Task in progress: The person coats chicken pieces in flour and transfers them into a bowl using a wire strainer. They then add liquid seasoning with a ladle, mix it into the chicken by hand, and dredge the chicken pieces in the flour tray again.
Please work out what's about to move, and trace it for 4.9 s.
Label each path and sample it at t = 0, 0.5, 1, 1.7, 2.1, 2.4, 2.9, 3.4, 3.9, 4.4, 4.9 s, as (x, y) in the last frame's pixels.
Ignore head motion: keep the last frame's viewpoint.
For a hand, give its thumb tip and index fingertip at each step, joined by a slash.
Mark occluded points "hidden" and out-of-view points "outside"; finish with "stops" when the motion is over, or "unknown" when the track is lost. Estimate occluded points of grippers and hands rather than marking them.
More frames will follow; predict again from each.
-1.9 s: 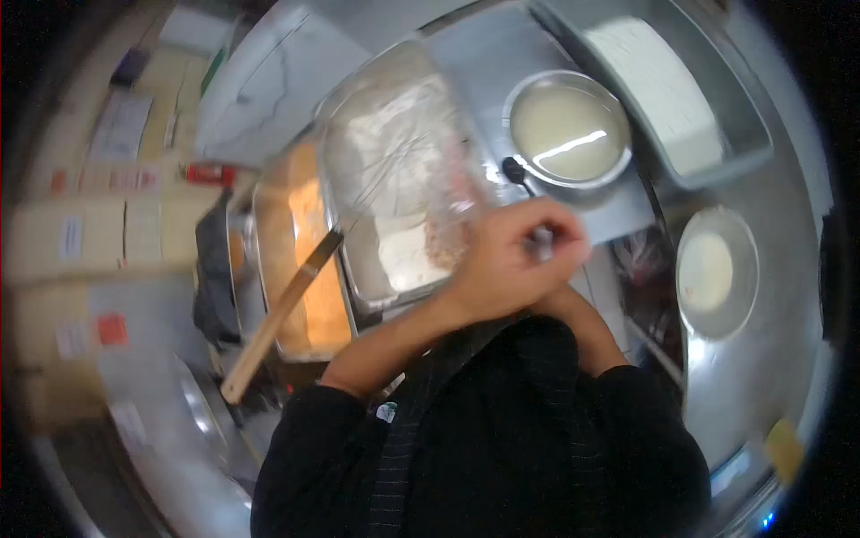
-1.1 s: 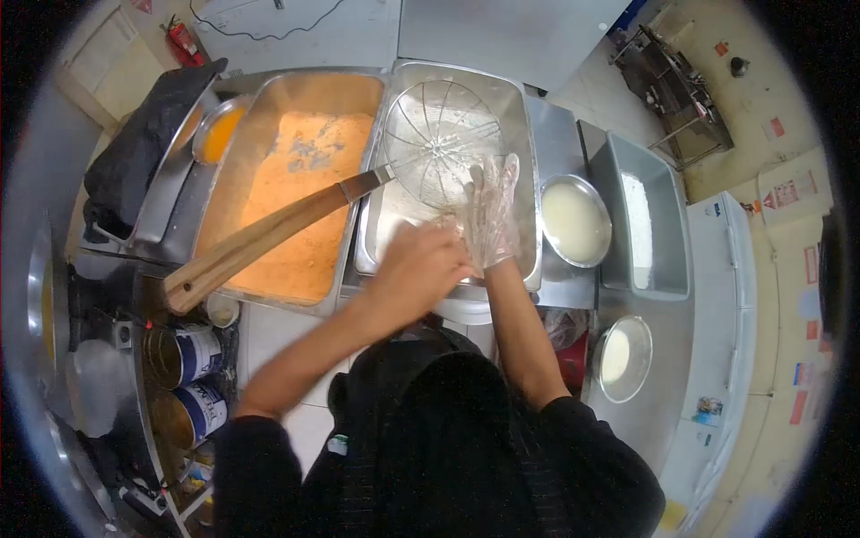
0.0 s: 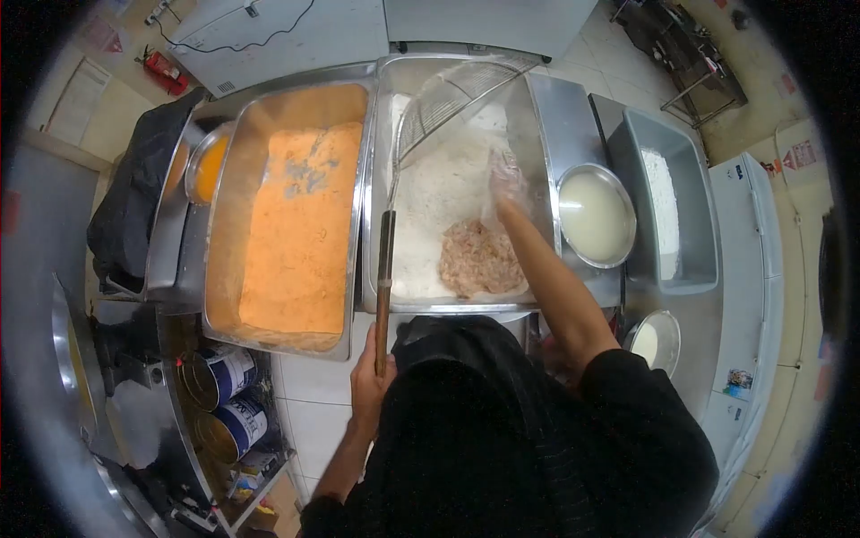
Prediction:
wire strainer with wooden handle: (390, 215) (386, 206) (393, 192) (404, 185) stops
pile of raw chicken pieces: (482, 260) (482, 260) (482, 260) (482, 268) (482, 272) (478, 251) (481, 239) (466, 236) (464, 244) (465, 231) (454, 231)
left hand: (387, 357)/(371, 327) (393, 322)/(368, 300) (393, 313)/(371, 287) (388, 311)/(370, 284) (387, 311)/(369, 284) (385, 312)/(369, 284) (385, 312)/(368, 285) (388, 313)/(371, 287) stops
right hand: (496, 160)/(503, 157) (415, 147)/(413, 138) (407, 241)/(398, 230) (419, 227)/(410, 225) (456, 271)/(443, 264) (483, 248)/(467, 241) (467, 198)/(457, 198) (422, 281)/(424, 266) (450, 240)/(458, 226) (486, 267)/(481, 239) (465, 237)/(475, 238)

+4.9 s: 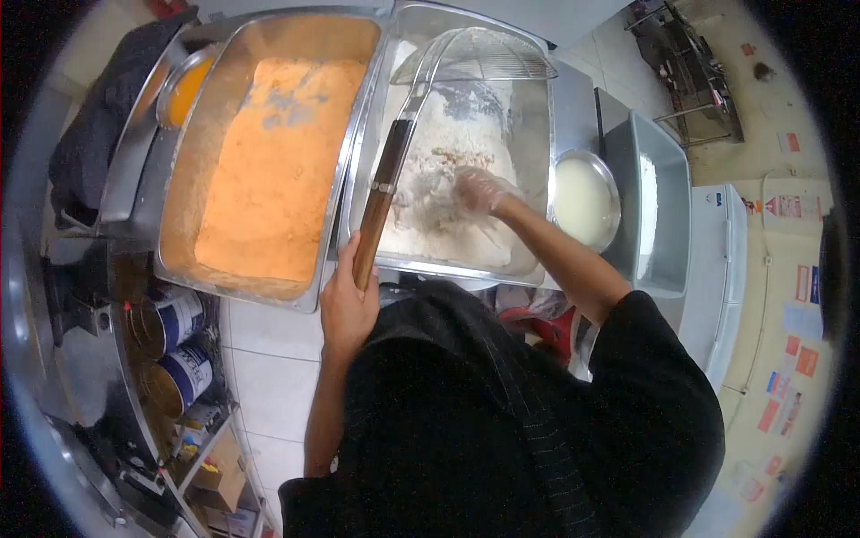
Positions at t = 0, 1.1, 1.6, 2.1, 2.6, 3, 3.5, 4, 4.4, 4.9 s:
wire strainer with wooden handle: (400, 129) (388, 161) (392, 149) (390, 135) (404, 120) stops
pile of raw chicken pieces: (443, 188) (443, 171) (443, 171) (443, 171) (439, 183) (446, 177) (445, 165) (456, 179) (437, 171) (451, 167)
left hand: (372, 272)/(354, 236) (362, 272)/(350, 258) (364, 257)/(357, 252) (375, 272)/(349, 247) (376, 263)/(355, 229) (376, 265)/(355, 232) (376, 261)/(355, 227) stops
right hand: (455, 196)/(466, 199) (426, 84)/(432, 80) (404, 110)/(404, 108) (403, 231)/(402, 228) (437, 187)/(441, 185) (467, 182)/(480, 178) (425, 230)/(440, 231) (464, 114)/(459, 115) (402, 167)/(416, 164) (486, 154)/(480, 152)

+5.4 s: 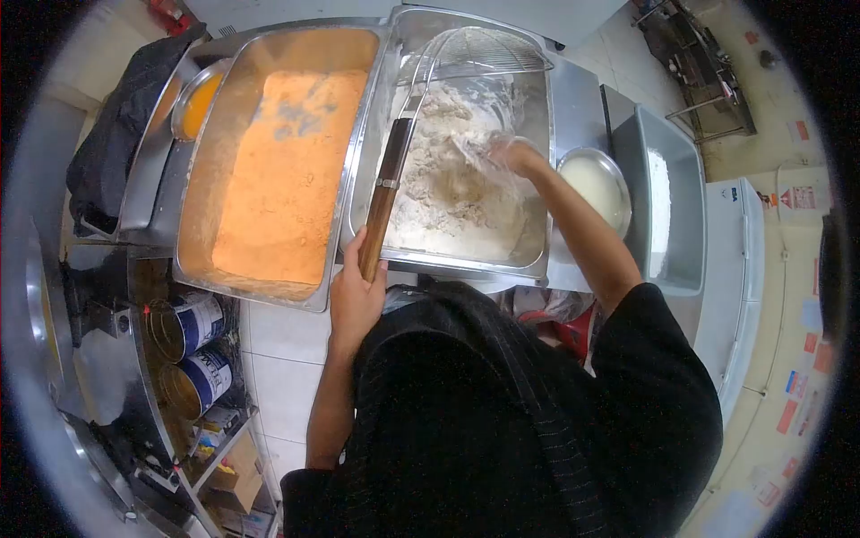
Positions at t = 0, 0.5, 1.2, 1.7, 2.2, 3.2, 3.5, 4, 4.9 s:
pile of raw chicken pieces: (450, 175) (449, 178) (453, 177) (455, 173) (442, 159) (455, 174) (451, 185) (446, 170) (456, 178)
right hand: (486, 151)/(484, 146) (414, 172)/(417, 154) (421, 177)/(431, 158) (488, 186)/(482, 176) (405, 205)/(401, 213) (443, 76)/(445, 73) (409, 120)/(405, 117) (390, 215)/(386, 214) (425, 183)/(432, 170)

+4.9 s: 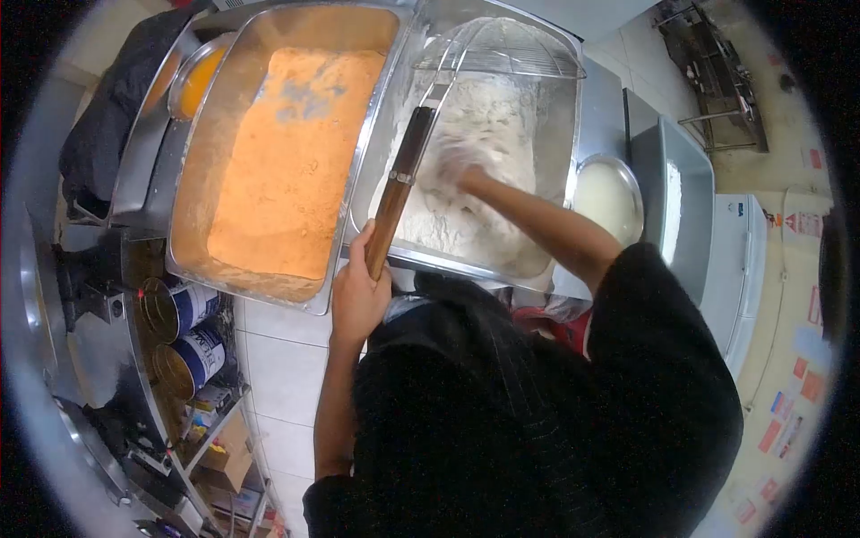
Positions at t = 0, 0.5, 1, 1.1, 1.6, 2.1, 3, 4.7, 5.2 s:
pile of raw chicken pieces: (470, 175) (470, 184) (472, 158) (473, 162) (471, 180) (474, 154) (475, 162) (467, 186) (475, 165)
right hand: (437, 178)/(445, 163) (483, 134)/(472, 124) (439, 224)/(440, 191) (442, 199)/(451, 186) (485, 153)/(485, 140) (425, 235)/(424, 226) (431, 193)/(436, 166) (436, 174)/(436, 177) (430, 201)/(441, 191)

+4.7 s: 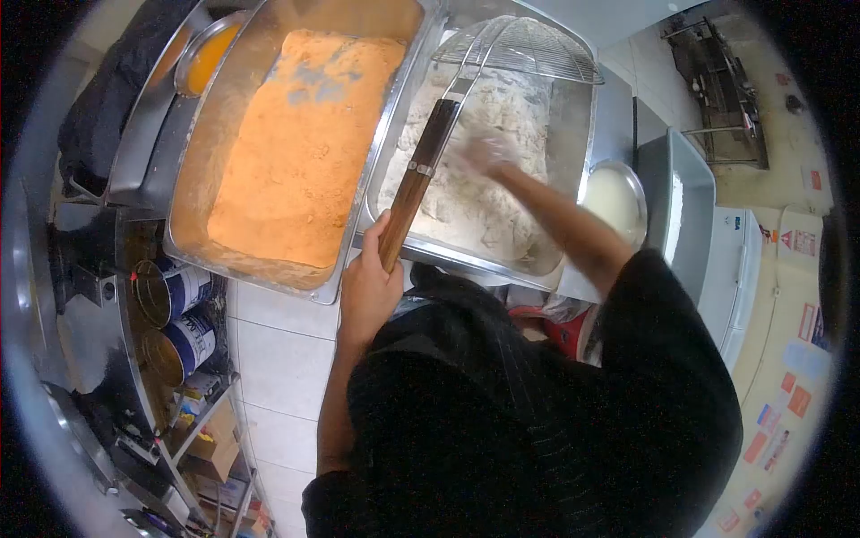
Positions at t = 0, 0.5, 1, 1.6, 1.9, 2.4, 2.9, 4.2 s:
pile of raw chicken pieces: (481, 182) (489, 161) (484, 181) (490, 150) (488, 163) (490, 168) (480, 164) (470, 189)
right hand: (451, 167)/(450, 171) (441, 194)/(452, 185) (498, 140)/(488, 132) (446, 225)/(446, 224) (477, 151)/(463, 164) (520, 123)/(516, 116) (531, 117)/(526, 110) (404, 167)/(403, 167)

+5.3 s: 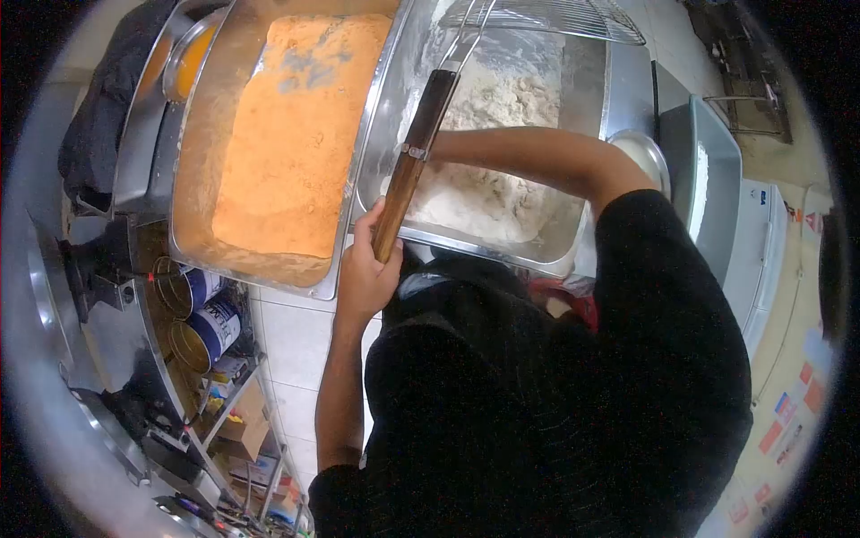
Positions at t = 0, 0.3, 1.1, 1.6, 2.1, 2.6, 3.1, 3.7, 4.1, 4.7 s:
wire strainer with wooden handle: (441, 81) (440, 81) (439, 91) (438, 85) (440, 87) (435, 87) (440, 90) (431, 95) (431, 89) (440, 80)
pile of raw chicken pieces: (494, 148) (495, 148) (494, 161) (482, 148) (493, 162) (491, 140) (481, 158) (489, 162) (478, 141) (470, 141)
left hand: (396, 240)/(377, 201) (395, 243)/(377, 201) (397, 253)/(380, 209) (395, 254)/(378, 211) (395, 251)/(378, 206) (392, 250)/(374, 205) (395, 253)/(379, 207) (392, 259)/(376, 210) (391, 256)/(375, 207) (396, 248)/(379, 202)
right hand: (402, 186)/(402, 171) (510, 207)/(487, 179) (499, 97)/(490, 98) (439, 149)/(448, 134) (522, 90)/(508, 90) (441, 204)/(442, 190) (489, 125)/(472, 135) (500, 126)/(503, 118) (463, 134)/(468, 139) (461, 75)/(468, 66)

